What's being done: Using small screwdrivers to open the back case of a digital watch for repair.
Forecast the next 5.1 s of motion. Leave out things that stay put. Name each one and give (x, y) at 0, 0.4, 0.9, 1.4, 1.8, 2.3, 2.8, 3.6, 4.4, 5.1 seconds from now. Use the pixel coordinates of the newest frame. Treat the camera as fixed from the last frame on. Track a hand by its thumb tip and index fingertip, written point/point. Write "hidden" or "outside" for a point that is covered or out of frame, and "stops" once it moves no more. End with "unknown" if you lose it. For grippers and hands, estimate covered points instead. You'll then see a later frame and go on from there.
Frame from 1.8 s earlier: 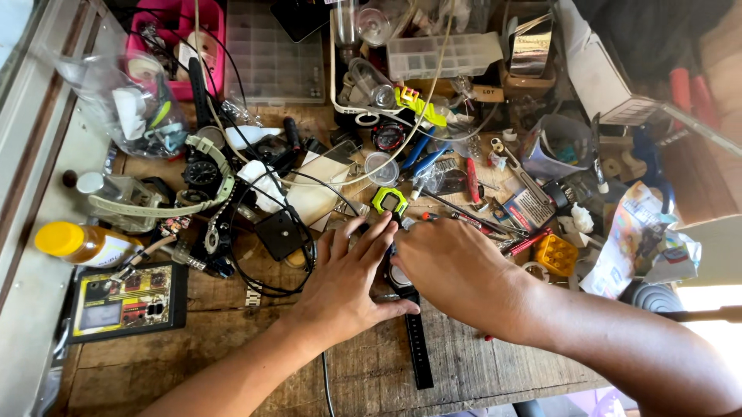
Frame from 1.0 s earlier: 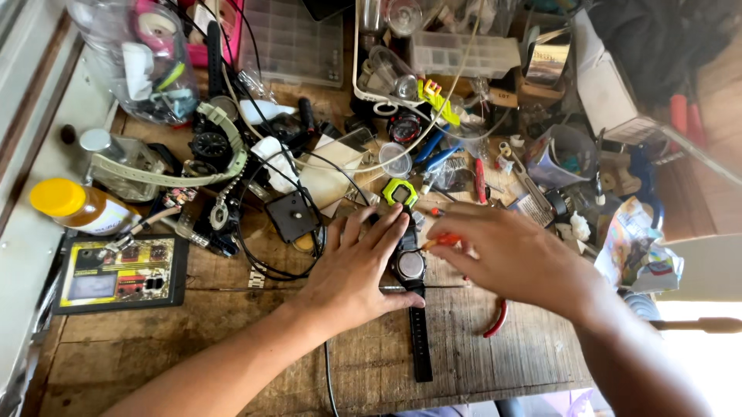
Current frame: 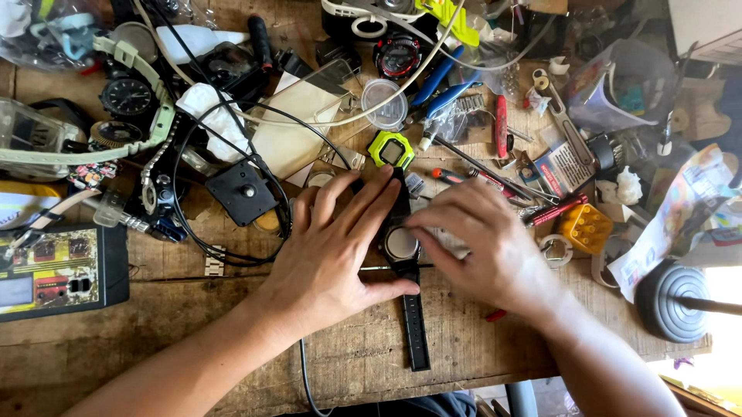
right hand: (412, 237)/(411, 225) (397, 234)/(395, 223) (397, 230)/(398, 214) (396, 230)/(398, 219) (397, 230)/(398, 219) (406, 239)/(417, 226) (403, 229)/(423, 225) (402, 237)/(417, 233) (402, 234)/(418, 230) (422, 224)/(429, 215)

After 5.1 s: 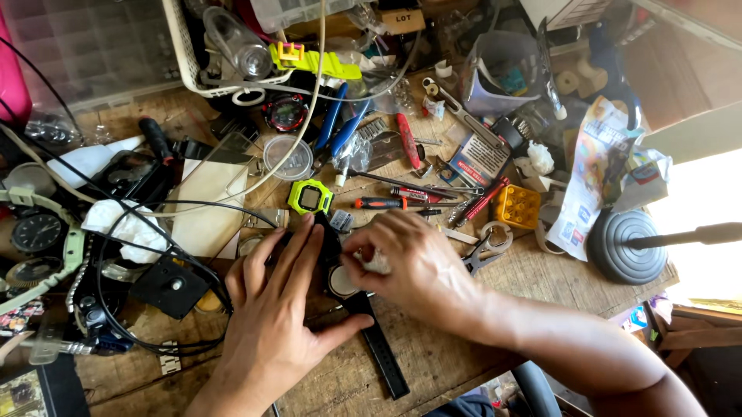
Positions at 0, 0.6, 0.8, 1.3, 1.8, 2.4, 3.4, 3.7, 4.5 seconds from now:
orange and yellow screwdriver: hidden hidden hidden (397, 237) (412, 214) (372, 277) (366, 287) (366, 287) (352, 313)
left hand: (371, 327)/(318, 233) (371, 329)/(335, 237) (370, 329)/(333, 237) (370, 329)/(333, 237) (370, 329)/(331, 237) (364, 332)/(344, 257) (358, 332)/(335, 262) (358, 332)/(337, 260) (354, 334)/(347, 263)
right hand: (346, 260)/(349, 250) (358, 250)/(368, 237) (361, 247)/(363, 238) (392, 247)/(391, 221) (410, 226)/(411, 208) (366, 282)/(371, 269) (353, 292)/(359, 281) (353, 292)/(357, 282) (328, 318)/(352, 310)

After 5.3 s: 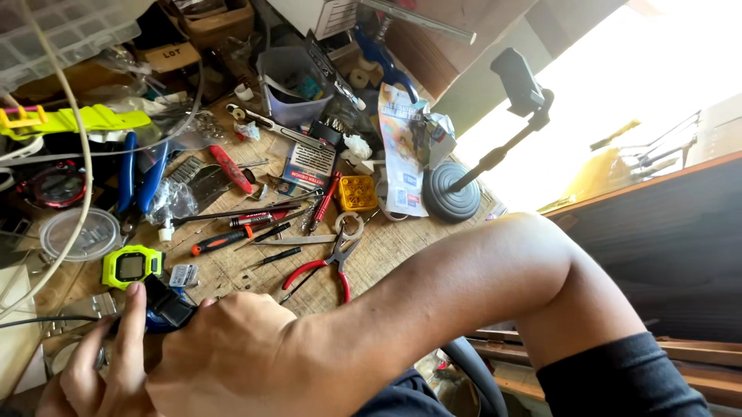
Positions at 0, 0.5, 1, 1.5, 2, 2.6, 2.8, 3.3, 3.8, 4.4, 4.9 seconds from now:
left hand: (157, 344)/(134, 289) (171, 339)/(136, 290) (227, 360)/(190, 296) (229, 372)/(186, 316) (229, 373)/(188, 316) (231, 374)/(189, 315) (230, 373)/(190, 316) (229, 375)/(188, 332) (227, 377)/(194, 346) (231, 376)/(192, 325) (233, 379)/(199, 342)
right hand: (187, 390)/(214, 375) (201, 397)/(217, 385) (238, 333)/(243, 342) (178, 372)/(246, 339) (230, 332)/(253, 355) (221, 351)/(255, 356) (223, 354)/(256, 364) (186, 375)/(238, 346) (195, 363)/(240, 345) (198, 351)/(237, 355) (193, 371)/(242, 353)

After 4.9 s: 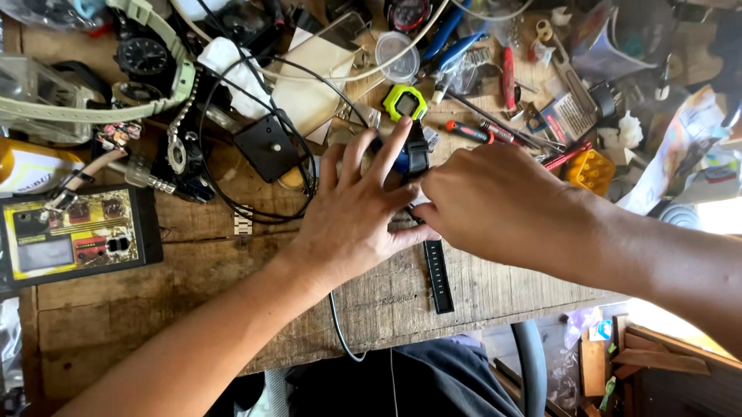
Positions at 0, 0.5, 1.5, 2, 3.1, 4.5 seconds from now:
left hand: (434, 236)/(423, 193) (431, 234)/(427, 184) (433, 237)/(428, 192) (431, 236)/(427, 189) (424, 231)/(412, 199) (421, 230)/(423, 185)
right hand: (421, 208)/(461, 223) (424, 201)/(465, 226) (449, 196)/(454, 221) (436, 203)/(455, 225) (415, 228)/(457, 231) (436, 219)/(451, 217)

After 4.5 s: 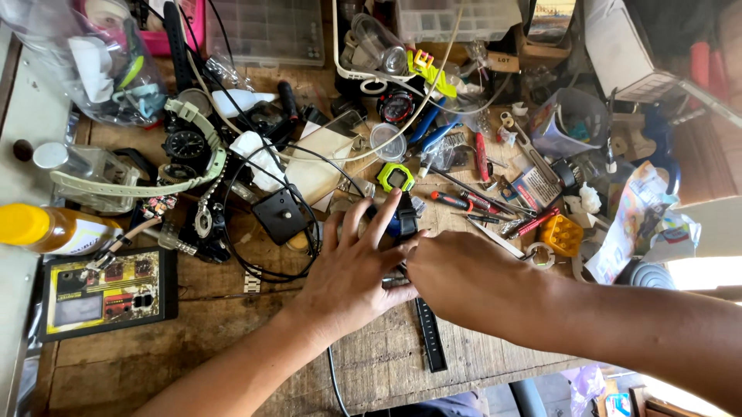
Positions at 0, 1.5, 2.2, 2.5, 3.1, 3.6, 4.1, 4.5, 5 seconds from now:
orange and yellow screwdriver: hidden (533, 231) (522, 239) (504, 236) stops
small black precision screwdriver: hidden (481, 236) (481, 236) (481, 236) (486, 241) (470, 230) (433, 264) (416, 262) (419, 259)
left hand: (412, 289)/(413, 248) (430, 295)/(433, 230) (435, 293)/(437, 229) (434, 297)/(438, 227) (431, 298)/(434, 230) (430, 297)/(424, 238) (426, 302)/(419, 236) stops
right hand: (426, 279)/(439, 277) (514, 231)/(509, 219) (500, 219)/(496, 207) (498, 220)/(500, 210) (477, 248)/(481, 233) (478, 241)/(478, 224) (423, 275)/(411, 262) (418, 262)/(415, 241) (416, 263)/(419, 245)

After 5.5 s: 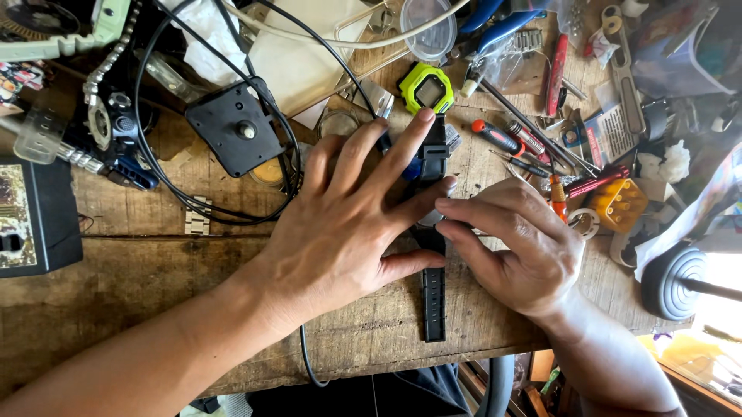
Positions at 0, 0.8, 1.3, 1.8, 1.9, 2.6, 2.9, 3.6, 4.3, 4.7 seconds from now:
right hand: (439, 222)/(449, 203) (444, 244)/(445, 215) (445, 246)/(442, 214) (440, 251)/(458, 223) (437, 250)/(458, 222) (438, 249)/(441, 225) (442, 253)/(436, 228) (444, 261)/(446, 239) (459, 217)/(465, 241) (447, 241)/(464, 257)

